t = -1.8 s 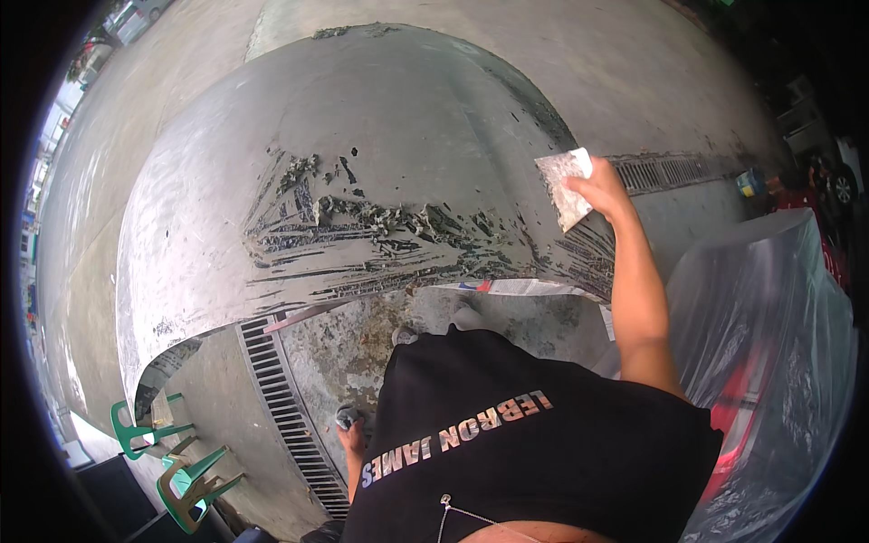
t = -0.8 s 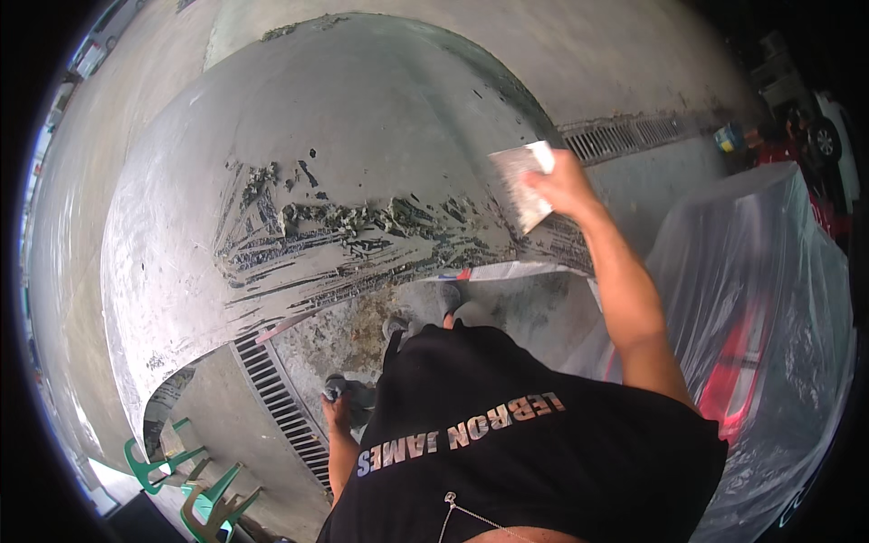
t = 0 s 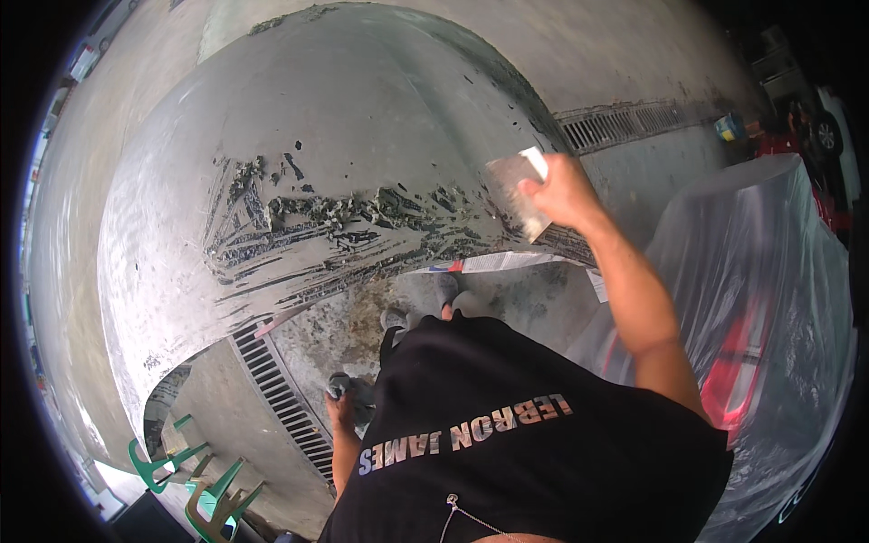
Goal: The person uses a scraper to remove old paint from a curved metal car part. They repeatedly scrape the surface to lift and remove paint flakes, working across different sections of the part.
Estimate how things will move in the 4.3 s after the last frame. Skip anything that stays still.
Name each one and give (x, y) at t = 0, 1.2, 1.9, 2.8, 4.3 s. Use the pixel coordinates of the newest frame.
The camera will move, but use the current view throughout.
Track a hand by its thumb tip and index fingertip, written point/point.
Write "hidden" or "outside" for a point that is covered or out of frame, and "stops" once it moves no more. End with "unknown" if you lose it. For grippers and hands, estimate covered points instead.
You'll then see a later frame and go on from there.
metal scraper with white handle: (521, 190) (519, 162) (539, 141) (626, 219) (447, 274)
gray cloth rag: (348, 391) (341, 386) (338, 381) (327, 371) (302, 362)
left hand: (350, 391)/(339, 384) (342, 387)/(330, 380) (339, 379)/(328, 373) (336, 377)/(327, 367) (309, 365)/(302, 356)
right hand: (526, 184)/(533, 177) (519, 160)/(521, 151) (535, 136)/(537, 126) (633, 215)/(649, 194) (445, 294)/(422, 285)

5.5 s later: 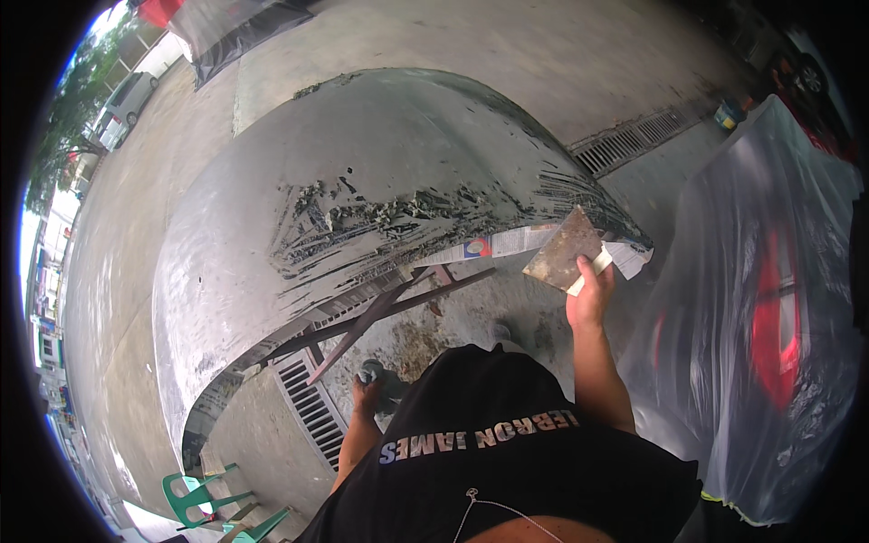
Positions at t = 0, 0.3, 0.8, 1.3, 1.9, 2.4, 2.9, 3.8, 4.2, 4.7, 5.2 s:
metal scraper with white handle: (569, 251) (556, 225) (521, 172) (516, 177) (516, 163) (520, 161) (512, 181) (492, 169) (481, 180) (497, 175) (505, 161)
gray cloth rag: (375, 376) (373, 388) (391, 411) (396, 428) (409, 431) (409, 439) (406, 433) (409, 436) (403, 423) (394, 434) (398, 429)
left hand: (379, 378)/(374, 372) (384, 392)/(373, 386) (398, 410)/(386, 404) (411, 428)/(398, 422) (418, 431)/(406, 425) (420, 438)/(406, 432) (420, 432)/(405, 429) (420, 432)/(405, 430) (410, 423)/(396, 420) (400, 431)/(388, 428) (401, 427)/(388, 424)
right hand: (581, 256)/(587, 242) (564, 214)/(566, 201) (518, 160)/(523, 148) (513, 160)/(513, 148) (506, 155)/(504, 143) (512, 153)/(509, 142) (506, 172)/(505, 157) (482, 166)/(478, 157) (483, 168)/(480, 157) (480, 168)/(478, 155) (497, 156)/(494, 146)

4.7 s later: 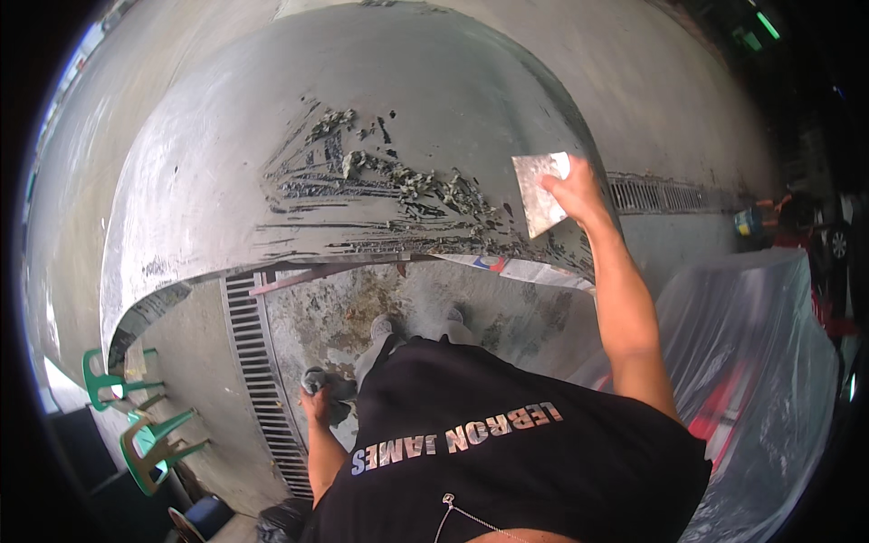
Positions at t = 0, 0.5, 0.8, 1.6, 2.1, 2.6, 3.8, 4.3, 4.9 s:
metal scraper with white handle: (542, 190) (555, 180) (545, 178) (515, 170) (528, 178) (515, 185) (524, 196) (523, 198) (531, 201)
gray cloth rag: (323, 387) (328, 383) (327, 387) (327, 398) (327, 403) (334, 399) (341, 408) stops
left hand: (330, 387)/(319, 378) (332, 383)/(320, 374) (329, 390)/(315, 382) (333, 403)/(317, 396) (336, 408)/(322, 402) (342, 405)/(325, 399) (350, 413)/(332, 409) stops
right hand: (529, 175)/(531, 160) (551, 171)/(551, 158) (540, 172)/(540, 159) (514, 160)/(516, 146) (522, 173)/(521, 161) (515, 182)/(512, 166) (520, 195)/(517, 177) (524, 182)/(521, 167) (528, 196)/(527, 182)

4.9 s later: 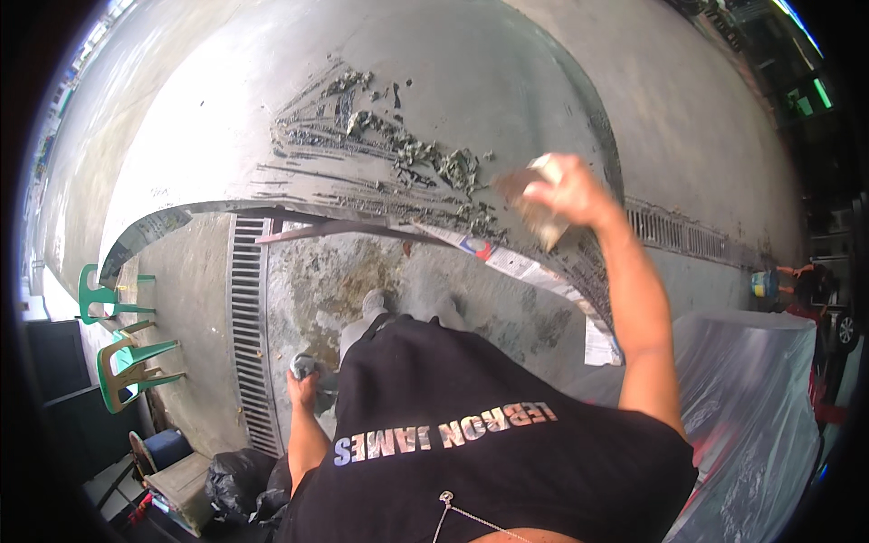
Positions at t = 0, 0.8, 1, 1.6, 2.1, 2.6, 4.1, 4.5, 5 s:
metal scraper with white handle: (535, 198) (524, 214) (542, 196) (568, 182) (605, 269) (568, 309) (505, 274) (534, 286) (535, 284)
gray cloth rag: (308, 369) (310, 367) (309, 368) (308, 354) (305, 331) (323, 292) (307, 301) (306, 297) (306, 291)
left hand: (314, 375)/(301, 366) (317, 373)/(303, 365) (319, 373)/(303, 365) (318, 362)/(303, 353) (311, 338)/(302, 325) (326, 299)/(321, 285) (310, 303)/(306, 291) stops
right hand: (533, 192)/(535, 178) (529, 198)/(529, 182) (542, 180)/(543, 166) (566, 173)/(569, 160) (616, 268)/(622, 254) (576, 307)/(591, 290) (516, 267)/(526, 252) (538, 274)/(547, 256) (528, 271)/(536, 253)

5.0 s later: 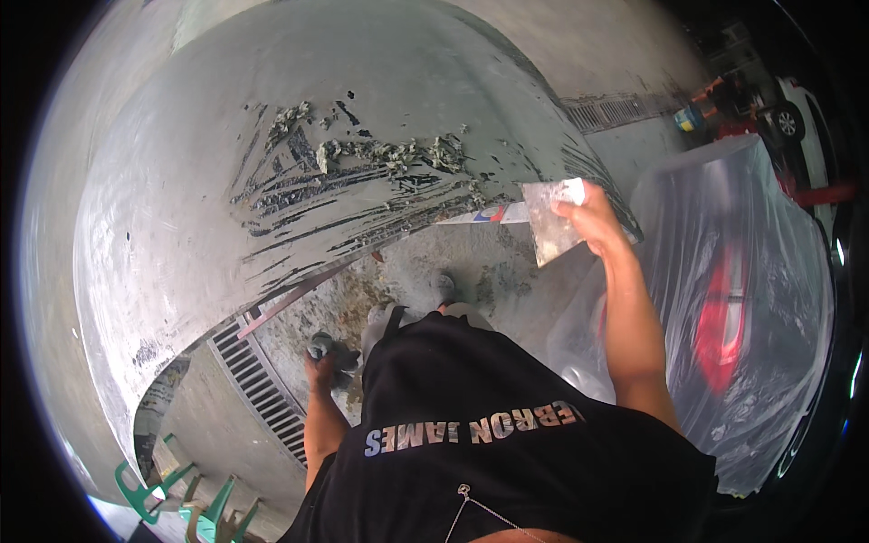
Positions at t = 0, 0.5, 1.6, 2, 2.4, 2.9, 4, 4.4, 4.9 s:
metal scraper with white handle: (553, 217) (553, 210) (513, 125) (503, 150) (502, 149) (519, 141) (434, 169) (427, 158) (436, 138)
gray cloth rag: (326, 350) (333, 364) (361, 409) (399, 428) (396, 424) (390, 394) (483, 415) stops
left hand: (332, 353)/(321, 345) (338, 363)/(324, 356) (373, 410)/(355, 410) (413, 427)/(395, 427) (408, 421)/(389, 422) (399, 397)/(382, 397) (488, 408)/(471, 421) stops
right hand: (543, 210)/(537, 192) (550, 204)/(541, 186) (510, 138)/(497, 125) (502, 144)/(491, 134) (505, 150)/(498, 135) (514, 137)/(511, 115) (429, 161)/(418, 146) (421, 151)/(410, 139) (428, 131)/(414, 120)

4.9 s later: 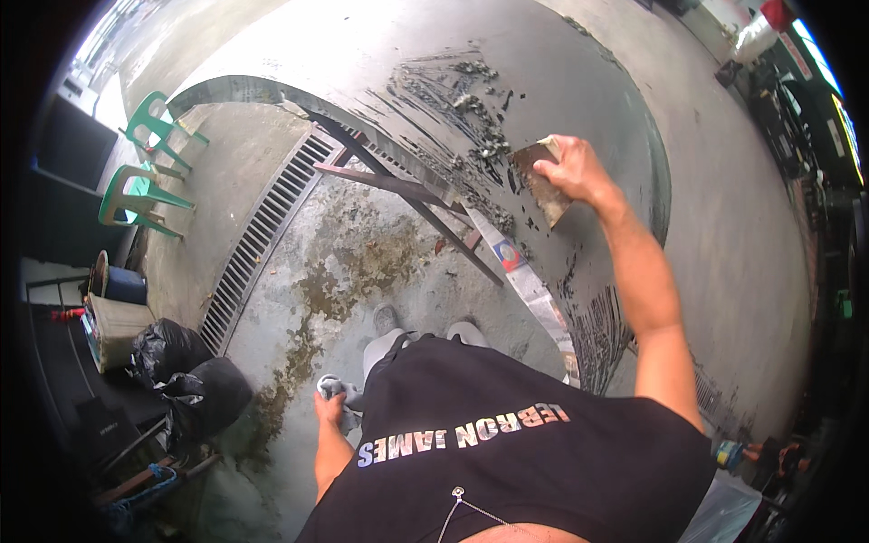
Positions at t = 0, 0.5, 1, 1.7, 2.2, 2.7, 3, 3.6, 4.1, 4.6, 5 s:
metal scraper with white handle: (542, 178) (539, 168) (546, 159) (553, 159) (574, 163) (567, 189) (566, 188) (613, 175) (589, 147) (574, 144) (548, 160)
gray cloth rag: (337, 392) (339, 386) (338, 387) (339, 391) (338, 383) (333, 391) (334, 392) (331, 387) (325, 392) (319, 403) (324, 404)
left hand: (342, 397)/(320, 389) (343, 389)/(324, 381) (344, 388)/(325, 380) (347, 394)/(327, 387) (344, 387)/(327, 379) (340, 394)/(321, 386) (339, 398)/(320, 391) (340, 391)/(323, 381) (335, 396)/(311, 386) (327, 406)/(302, 400) (332, 410)/(308, 402)
right hand: (541, 165)/(543, 153) (536, 156)/(538, 144) (542, 145)/(544, 134) (544, 149)/(549, 141) (571, 148)/(575, 139) (567, 173)/(571, 160) (566, 174)/(569, 163) (612, 164)/(613, 158) (585, 133)/(592, 125) (570, 131)/(575, 122) (548, 147)/(553, 135)

